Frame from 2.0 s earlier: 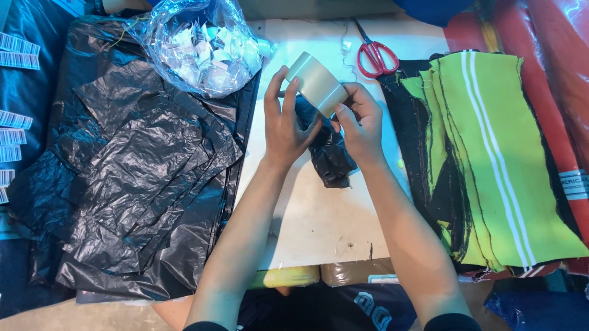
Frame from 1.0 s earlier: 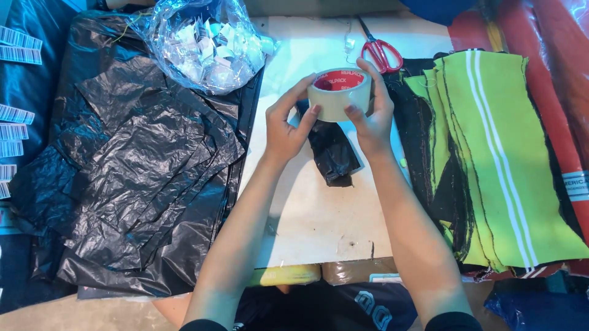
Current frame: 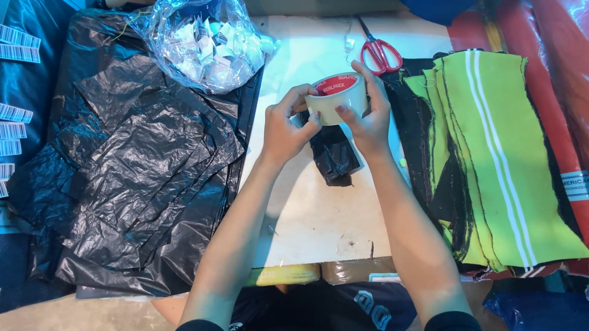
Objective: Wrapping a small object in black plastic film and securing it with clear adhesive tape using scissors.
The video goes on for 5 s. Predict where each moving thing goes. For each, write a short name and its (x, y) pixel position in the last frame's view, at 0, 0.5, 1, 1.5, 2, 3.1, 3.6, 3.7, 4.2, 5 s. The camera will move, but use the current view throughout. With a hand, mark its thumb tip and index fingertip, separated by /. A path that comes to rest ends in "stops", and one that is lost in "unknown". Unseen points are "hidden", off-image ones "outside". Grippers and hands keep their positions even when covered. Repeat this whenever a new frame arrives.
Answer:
roll of clear tape with red core: (337, 98) (336, 98) (337, 98) (340, 97) (347, 89) (339, 94) stops
left hand: (322, 116)/(315, 91) (321, 115)/(315, 92) (320, 116)/(316, 92) (326, 114)/(320, 90) (317, 105)/(317, 99) (314, 108)/(312, 111) (320, 106)/(311, 78) (320, 108)/(317, 79) (327, 116)/(322, 86) (326, 115)/(324, 85)
right hand: (338, 103)/(354, 65) (338, 104)/(354, 65) (338, 103)/(354, 64) (342, 102)/(359, 64) (339, 95)/(372, 64) (316, 108)/(359, 68) (339, 100)/(366, 65) (338, 101)/(363, 65) (342, 98)/(364, 61) (342, 96)/(364, 61)

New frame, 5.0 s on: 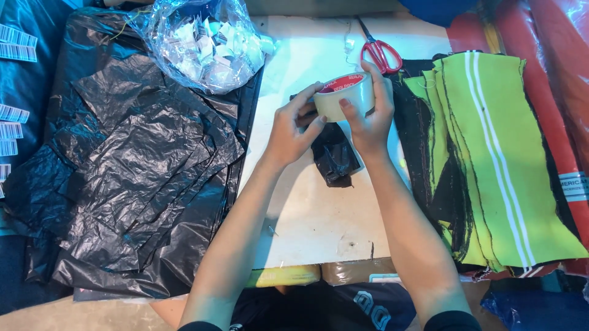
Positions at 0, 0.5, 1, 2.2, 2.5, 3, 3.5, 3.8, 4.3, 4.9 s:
left hand: (327, 116)/(325, 85) (331, 121)/(324, 87) (320, 106)/(324, 86) (315, 107)/(322, 95) (315, 105)/(323, 93) (321, 110)/(323, 93) (308, 103)/(322, 90) (319, 106)/(326, 94) (323, 103)/(322, 90) (314, 103)/(314, 103)
right hand: (343, 97)/(365, 62) (344, 96)/(365, 60) (348, 97)/(364, 62) (335, 106)/(356, 67) (338, 105)/(359, 66) (337, 104)/(359, 66) (341, 104)/(363, 63) (341, 103)/(362, 65) (336, 99)/(377, 63) (320, 109)/(367, 68)

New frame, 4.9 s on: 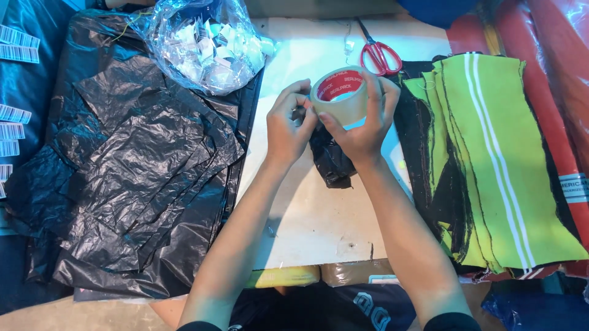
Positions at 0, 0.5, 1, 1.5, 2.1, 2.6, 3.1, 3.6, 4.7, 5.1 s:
roll of clear tape with red core: (341, 96) (350, 94) (352, 94) (349, 95) (354, 92) (356, 92) (362, 91) (354, 87) (319, 49) (316, 48)
red-handled scissors: (375, 50) (375, 50) (375, 50) (375, 50) (375, 50) (375, 50) (375, 50) (375, 50) (363, 60) (378, 52)
left hand: (313, 104)/(313, 103) (313, 98)/(322, 92) (322, 100)/(324, 94) (312, 100)/(316, 104) (308, 98)/(320, 92) (315, 103)/(298, 86) (315, 106)/(321, 106) (312, 101)/(310, 101) (286, 62)/(285, 67) (285, 64)/(285, 69)
right hand: (319, 110)/(366, 69) (337, 100)/(377, 66) (328, 104)/(381, 70) (333, 108)/(377, 68) (372, 81)/(373, 66) (364, 91)/(376, 67) (398, 76)/(369, 66) (385, 69)/(360, 68) (359, 79)/(370, 62) (382, 60)/(384, 48)

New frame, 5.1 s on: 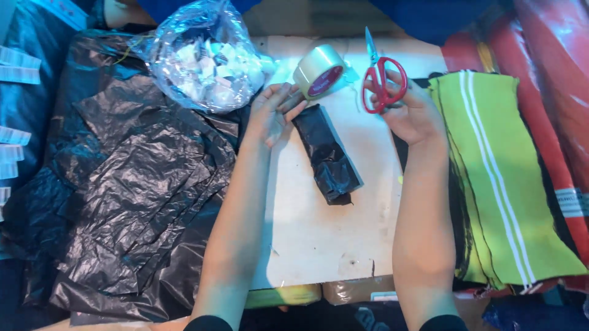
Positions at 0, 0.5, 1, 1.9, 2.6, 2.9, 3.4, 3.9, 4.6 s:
roll of clear tape with red core: (319, 71) (326, 75) (326, 75) (338, 69) (338, 69) (338, 69) (338, 69) (338, 69) (302, 61)
red-handled scissors: (380, 75) (370, 96) (353, 120) (336, 108) (364, 92) (381, 102) (375, 109) stops
strip of clear tape: hidden hidden hidden (302, 91) (283, 80) (292, 73) (321, 97) (344, 100) (392, 76)
left hand: (288, 83)/(287, 88) (292, 87)/(293, 90) (291, 88)/(292, 89) (293, 83)/(294, 88) (280, 79)/(288, 79) (283, 83)/(296, 78) (313, 101)/(328, 94) (329, 116)/(332, 96) (310, 94)/(300, 68)
right hand: (383, 81)/(385, 70) (370, 110)/(356, 84) (362, 113)/(338, 133) (335, 103)/(324, 111) (357, 88)/(351, 80) (375, 105)/(383, 97) (331, 99)/(316, 94) (351, 96)/(348, 94) (400, 74)/(398, 80)

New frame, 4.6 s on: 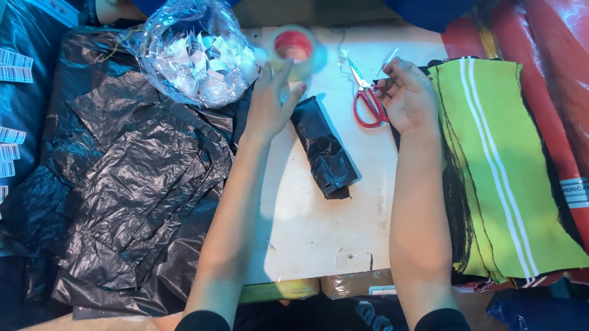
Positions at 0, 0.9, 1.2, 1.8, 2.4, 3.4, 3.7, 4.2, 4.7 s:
small package wrapped in black plastic: (322, 147) (340, 142) (325, 156) (329, 163) (300, 126) (291, 119) stops
strip of clear tape: (387, 63) (383, 53) (382, 40) (344, 55) hidden hidden (296, 100) (297, 96) (292, 100)
left hand: (302, 84)/(292, 58) (324, 107)/(318, 77) (333, 110)/(344, 90) (332, 99)/(359, 112) (300, 89)/(300, 81) (284, 86)/(279, 73) (291, 92)/(276, 77) (298, 94)/(286, 78) (295, 94)/(285, 81)
right hand: (394, 61)/(393, 67) (391, 52)/(377, 64) (391, 58)/(355, 48) (340, 69)/(347, 64) (290, 115)/(302, 75) (291, 121)/(290, 85) (296, 107)/(297, 87) (302, 98)/(302, 97) (295, 108)/(291, 110)

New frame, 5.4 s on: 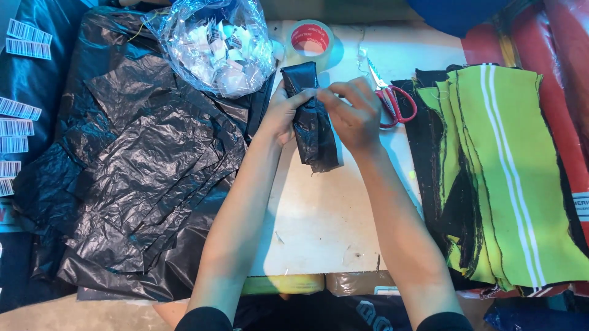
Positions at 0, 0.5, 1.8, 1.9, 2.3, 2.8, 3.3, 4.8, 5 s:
small package wrapped in black plastic: (310, 117) (309, 116) (309, 116) (312, 114) (319, 118) (316, 114) (310, 107) (318, 118) (322, 121)
left hand: (316, 89)/(304, 73) (311, 89)/(302, 74) (311, 95)/(301, 68) (312, 95)/(303, 65) (318, 103)/(312, 67) (311, 97)/(307, 68) (309, 93)/(299, 64) (318, 103)/(309, 66) (320, 108)/(312, 68)
right hand: (323, 90)/(316, 92) (312, 102)/(305, 103) (314, 105)/(308, 108) (317, 98)/(313, 104) (321, 94)/(338, 98) (322, 115)/(333, 91) (310, 124)/(323, 88) (338, 90)/(337, 98) (329, 101)/(334, 99)

